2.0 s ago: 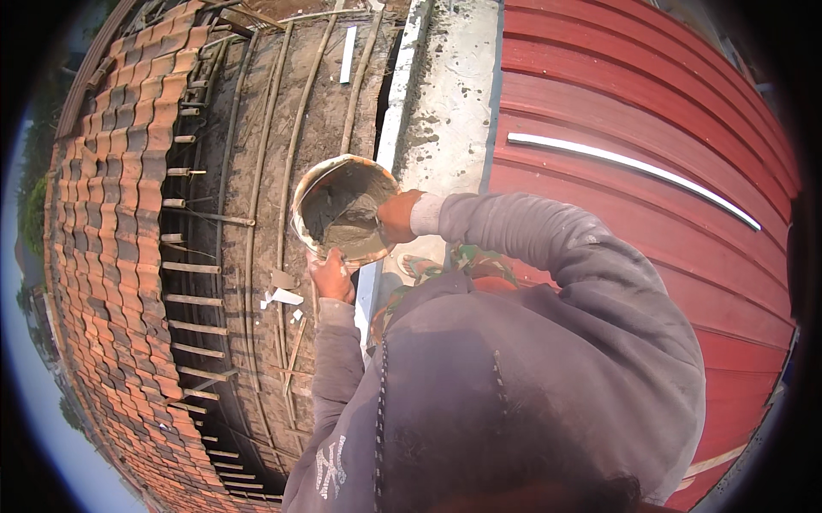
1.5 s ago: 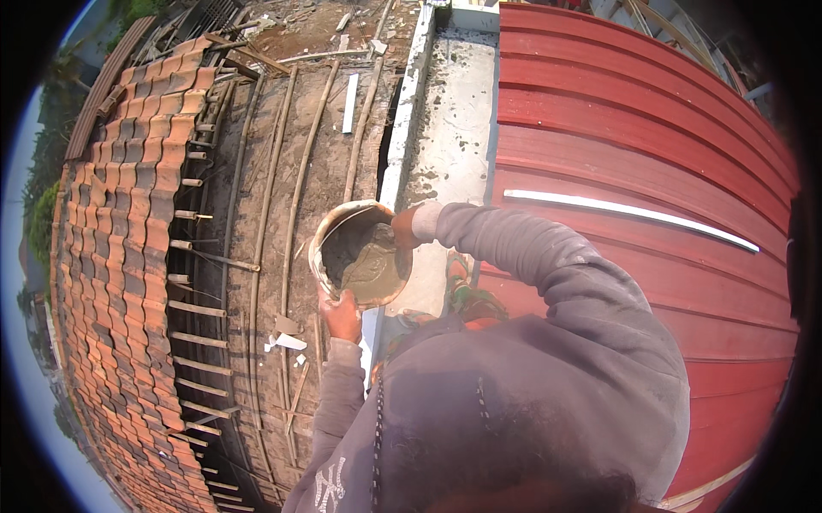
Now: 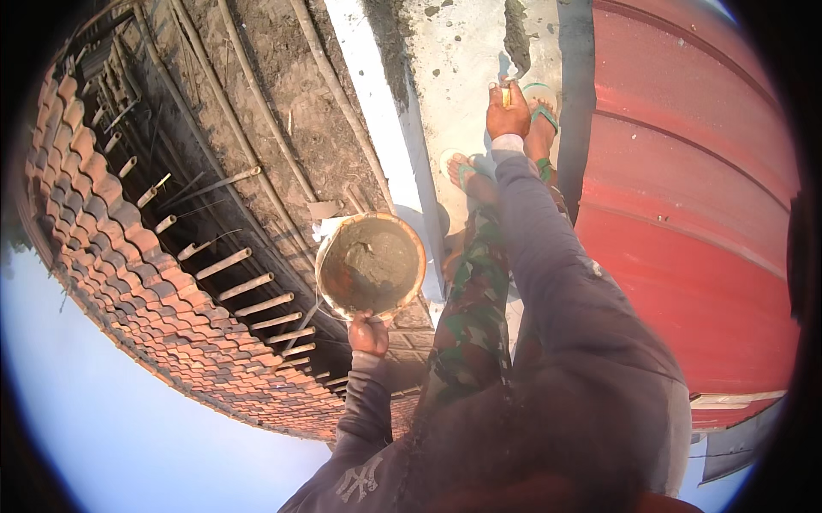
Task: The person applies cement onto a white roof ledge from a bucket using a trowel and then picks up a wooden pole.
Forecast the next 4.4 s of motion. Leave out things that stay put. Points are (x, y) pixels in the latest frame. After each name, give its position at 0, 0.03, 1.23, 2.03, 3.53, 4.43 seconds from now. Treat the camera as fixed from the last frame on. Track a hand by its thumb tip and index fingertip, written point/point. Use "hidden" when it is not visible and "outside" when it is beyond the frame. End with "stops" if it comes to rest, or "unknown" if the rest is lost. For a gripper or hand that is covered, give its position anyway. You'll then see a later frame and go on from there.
cement-stained bucket with wire handle: (371, 265) (372, 267) (382, 203) (374, 257) (410, 209) (404, 300)
pointed trowel with wooden handle: (514, 51) (494, 60) (412, 211) (545, 102) (445, 225) (442, 266)
left hand: (366, 310)/(364, 308) (366, 310)/(364, 308) (388, 277)/(387, 268) (382, 300)/(381, 293) (410, 266)/(410, 259) (406, 334)/(407, 333)
right hand: (487, 90)/(496, 85) (474, 95)/(486, 90) (470, 235)/(467, 207) (535, 140)/(533, 136) (490, 250)/(496, 247) (465, 307)/(470, 286)

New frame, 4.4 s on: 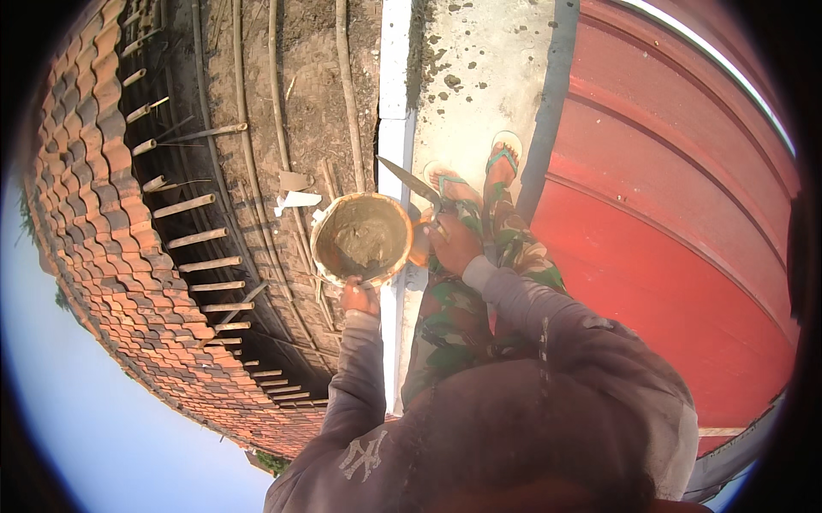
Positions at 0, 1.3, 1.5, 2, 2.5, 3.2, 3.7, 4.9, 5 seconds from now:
cement-stained bucket with wire handle: (362, 240) (263, 314) (333, 345) (486, 277) (538, 62) (513, 107) (521, 142) (574, 185) (562, 195)
pointed trowel with wooden handle: (417, 186) (330, 264) (362, 257) (485, 272) (564, 135) (461, 97) (520, 105) (450, 147) (490, 163)
left hand: (356, 277)/(357, 276) (341, 364)/(302, 351) (402, 369)/(371, 371) (558, 262)/(543, 276) (576, 46)/(575, 56) (550, 74)/(540, 95) (561, 125)/(556, 155) (616, 165)/(610, 194) (612, 172)/(603, 206)
right hand: (432, 231)/(439, 216) (350, 221)/(377, 179) (372, 217)/(384, 189) (471, 240)/(459, 217) (537, 103)/(535, 91) (439, 67)/(429, 72) (496, 80)/(487, 85) (436, 96)/(427, 93) (454, 114)/(441, 130)

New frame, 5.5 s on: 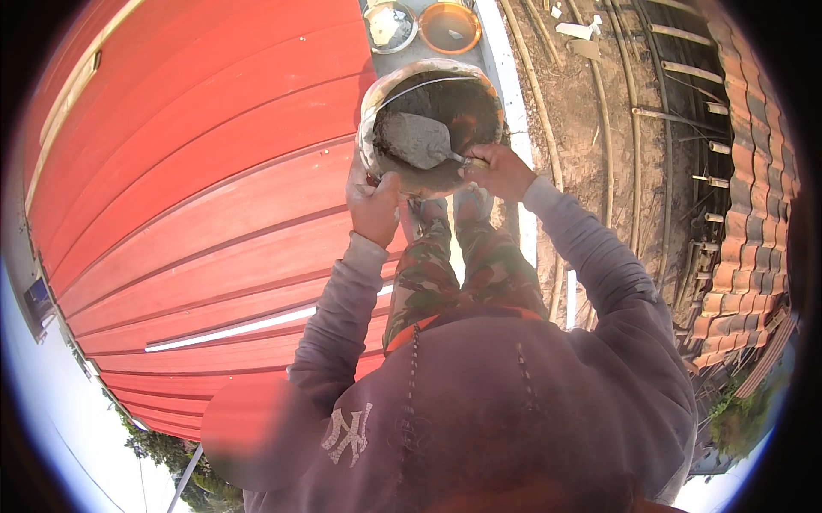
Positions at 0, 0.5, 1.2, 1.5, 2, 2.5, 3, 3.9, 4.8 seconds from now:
cement-stained bucket with wire handle: (432, 128) (358, 163) (387, 149) (420, 115) (396, 81) (411, 63) (468, 67) (480, 114) (335, 139)
pointed trowel with wooden handle: (424, 144) (385, 158) (486, 116) (479, 97) (420, 105) (447, 52) (525, 44) (455, 119) (397, 134)
left hand: (394, 175)/(378, 137) (349, 209)/(344, 201) (378, 184)/(366, 168) (406, 158)/(381, 127) (367, 140)/(352, 103) (380, 152)/(341, 95) (399, 182)/(366, 118) (421, 185)/(402, 131) (332, 180)/(322, 169)
right hand: (465, 175)/(465, 168) (424, 179)/(424, 177) (510, 154)/(511, 149) (477, 130)/(477, 118) (454, 138)/(452, 120) (467, 105)/(472, 94) (557, 124)/(555, 92) (507, 171)/(507, 176) (427, 150)/(427, 159)

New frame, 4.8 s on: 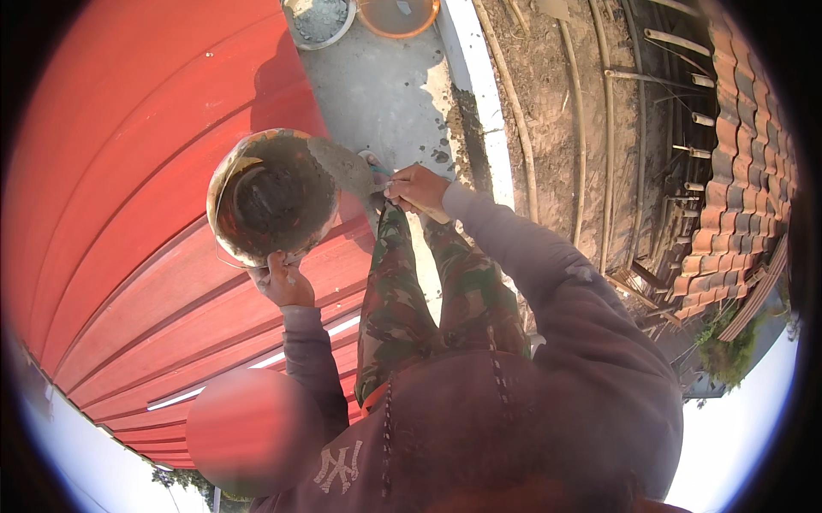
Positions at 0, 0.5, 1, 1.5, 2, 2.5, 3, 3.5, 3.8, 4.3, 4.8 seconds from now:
cement-stained bucket with wire handle: (272, 198) (267, 223) (298, 206) (313, 204) (321, 215) (400, 222) (520, 455) (377, 236) (360, 207) (285, 209) (301, 208)
pointed trowel with wooden handle: (349, 172) (470, 120) (460, 102) (453, 119) (511, 146) (496, 169) (492, 283) (405, 233) (391, 221) (474, 153) (462, 145)
left hand: (281, 254)/(266, 240) (269, 273)/(258, 263) (291, 256)/(275, 242) (307, 256)/(293, 240) (315, 268)/(311, 258) (375, 293)/(319, 244) (411, 473)/(342, 499) (340, 315)/(312, 283) (332, 267)/(320, 248) (288, 260)/(275, 247) (296, 261)/(298, 257)
right hand: (390, 192)/(391, 199) (482, 145)/(482, 157) (464, 122)/(473, 126) (460, 152)/(471, 146) (522, 155)/(518, 158) (537, 254)/(536, 216) (563, 313)/(553, 286) (465, 299)/(463, 258) (436, 271)/(442, 245) (476, 162)/(473, 168) (471, 164)/(474, 170)

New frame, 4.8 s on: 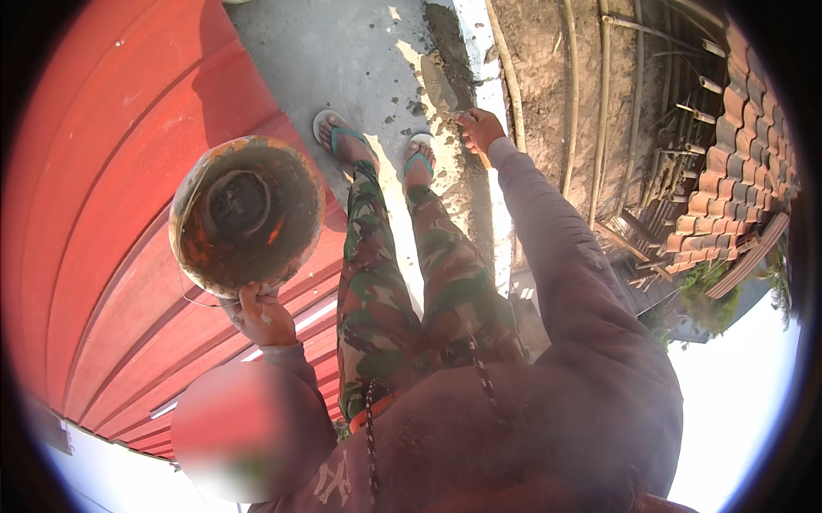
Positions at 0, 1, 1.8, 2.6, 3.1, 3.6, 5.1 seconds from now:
cement-stained bucket with wire handle: (247, 217) (338, 133) (377, 123) (372, 134) (334, 193) (352, 233) hidden
pointed trowel with wooden handle: (442, 94) (440, 118) (499, 93) (503, 111) (495, 105) (528, 162) hidden
left hand: (255, 284)/(256, 280) (323, 196)/(313, 175) (361, 159)/(347, 140) (356, 177)/(345, 161) (325, 263)/(303, 241) (340, 288)/(321, 268) unknown
right hand: (456, 118)/(459, 123) (467, 175)/(475, 159) (491, 131)/(500, 127) (494, 154)/(506, 151) (495, 143)/(502, 135) (527, 181)/(526, 181) unknown

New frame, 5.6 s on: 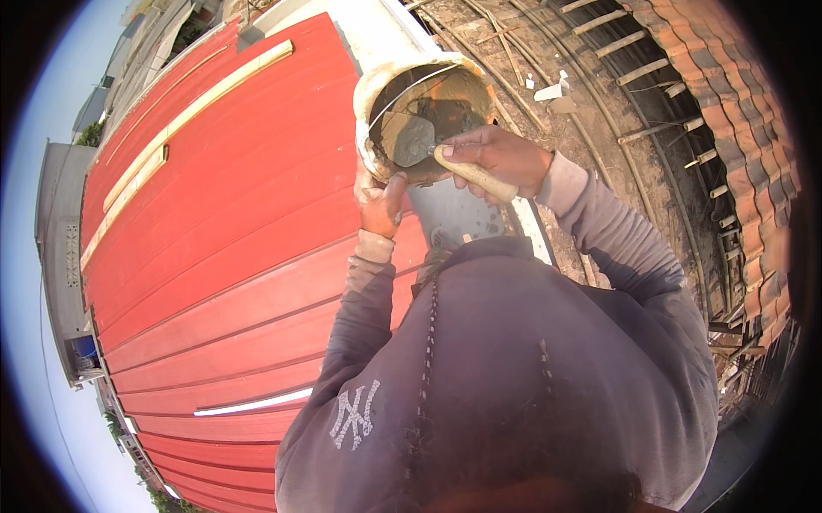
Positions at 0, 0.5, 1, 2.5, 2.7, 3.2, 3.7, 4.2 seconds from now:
cement-stained bucket with wire handle: (425, 119) (444, 121) (455, 126) (350, 271) (360, 260) (369, 256) (375, 245) (390, 219)
pointed trowel with wooden handle: (419, 144) (456, 139) (462, 141) (489, 169) (479, 178) (492, 170) (456, 182) (506, 132)
left hand: (401, 174)/(385, 143) (420, 178)/(394, 140) (425, 175)/(396, 127) (341, 287)/(336, 283) (349, 276)/(346, 271) (357, 270)/(355, 266) (364, 262)/(361, 257) (380, 245)/(376, 239)
right hand: (452, 152)/(449, 163) (497, 171)/(492, 153) (506, 145)/(499, 154) (495, 177)/(496, 184) (484, 189)/(487, 194) (495, 183)/(503, 186) (474, 190)/(478, 192) (516, 141)/(519, 143)

